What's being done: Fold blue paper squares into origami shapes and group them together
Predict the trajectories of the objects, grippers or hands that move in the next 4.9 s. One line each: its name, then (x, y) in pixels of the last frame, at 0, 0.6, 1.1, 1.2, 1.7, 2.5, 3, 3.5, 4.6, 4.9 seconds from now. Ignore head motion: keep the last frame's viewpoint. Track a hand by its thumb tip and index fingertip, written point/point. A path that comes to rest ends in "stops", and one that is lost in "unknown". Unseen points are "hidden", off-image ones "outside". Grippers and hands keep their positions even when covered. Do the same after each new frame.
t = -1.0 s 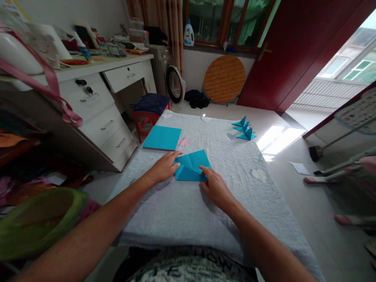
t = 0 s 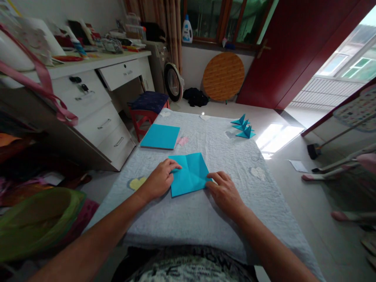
left hand: (172, 175)/(183, 170) (179, 189)/(189, 190) (184, 184)/(185, 184) (183, 182)/(179, 186) (181, 177)/(177, 180) (180, 174)/(176, 178) (179, 175)/(175, 178) (179, 175)/(175, 177) (193, 205)/(194, 182) (194, 205)/(193, 181)

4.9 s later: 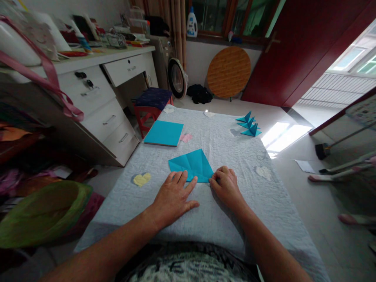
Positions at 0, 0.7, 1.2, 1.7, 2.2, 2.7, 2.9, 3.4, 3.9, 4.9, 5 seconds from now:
left hand: (197, 203)/(197, 179) (204, 209)/(203, 182) stops
right hand: (211, 179)/(212, 184) (214, 179)/(215, 183) (214, 182)/(214, 183) (220, 183)/(215, 180) (199, 208)/(196, 186) (199, 208)/(197, 188) (198, 210)/(197, 188) (201, 207)/(202, 186) (224, 183)/(219, 177) (217, 179)/(216, 182) (218, 179)/(216, 180)

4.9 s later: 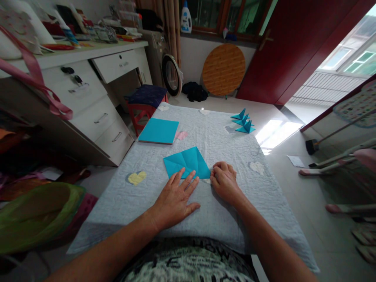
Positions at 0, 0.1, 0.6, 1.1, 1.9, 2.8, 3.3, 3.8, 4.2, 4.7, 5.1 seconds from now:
creased blue origami paper: (187, 162) (187, 162) (187, 162) (187, 161) (187, 165) (186, 164) (196, 156) (192, 161) (192, 161) (190, 163) (189, 164)
left hand: (199, 205)/(199, 180) (199, 205)/(199, 180) (200, 204)/(200, 180) (197, 204)/(197, 179) (175, 200)/(172, 181) (173, 162)/(176, 150) (185, 163)/(192, 162) (173, 179)/(186, 162) (181, 176)/(187, 175) (187, 183)/(189, 184) (187, 177)/(185, 179)
right hand: (212, 175)/(211, 178) (214, 175)/(212, 176) (212, 176)/(211, 170) (199, 186)/(189, 181) (204, 194)/(201, 179) (210, 169)/(209, 160) (205, 178)/(190, 161) (212, 176)/(205, 175) (213, 177)/(206, 177) (208, 180)/(203, 179) (208, 179)/(203, 178)

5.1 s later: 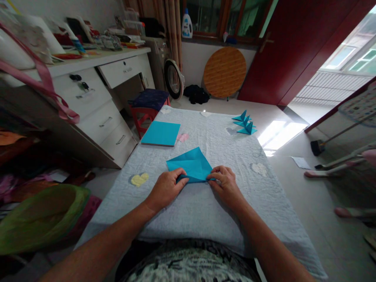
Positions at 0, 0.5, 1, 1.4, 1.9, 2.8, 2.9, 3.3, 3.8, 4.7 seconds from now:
left hand: (189, 179)/(187, 181) (185, 175)/(181, 178) (184, 172)/(181, 175) (182, 170)/(179, 174) (182, 170)/(179, 175) (181, 170)/(179, 168) (181, 170)/(181, 166) (186, 178)/(188, 181) (203, 204)/(202, 178) (203, 203)/(203, 179)
right hand: (210, 180)/(205, 180) (211, 178)/(209, 179) (212, 177)/(211, 180) stops

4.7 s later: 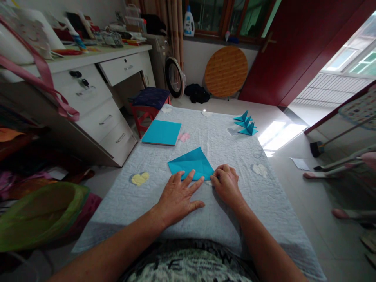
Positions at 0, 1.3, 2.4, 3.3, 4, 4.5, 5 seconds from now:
right hand: (214, 176)/(213, 180) (211, 177)/(211, 180) (212, 176)/(215, 179) (207, 191)/(199, 184) (214, 195)/(209, 187) (216, 191)/(213, 178) (200, 196)/(195, 177)

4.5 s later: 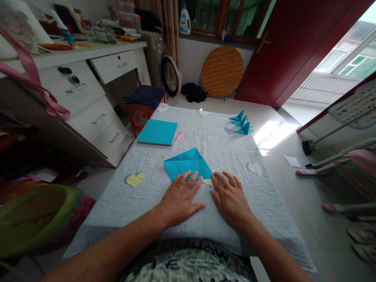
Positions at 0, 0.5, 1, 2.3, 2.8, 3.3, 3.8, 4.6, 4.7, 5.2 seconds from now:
creased blue origami paper: (189, 164) (189, 164) (188, 165) (189, 167) (186, 167) (183, 169) (181, 169) stops
left hand: (205, 205)/(203, 180) (203, 201)/(202, 179) (192, 206)/(186, 183) (175, 199)/(173, 185) (158, 181)/(172, 161) (158, 185)/(171, 181) (170, 185)/(176, 185) (167, 185)/(174, 183) stops
right hand: (213, 191)/(210, 177) (197, 196)/(192, 176) (191, 194)/(189, 179) (222, 184)/(222, 177) (197, 180)/(190, 164) (203, 177)/(197, 177) (190, 182)/(185, 181) (215, 170)/(212, 157) (212, 176)/(207, 157) (199, 176)/(194, 179)

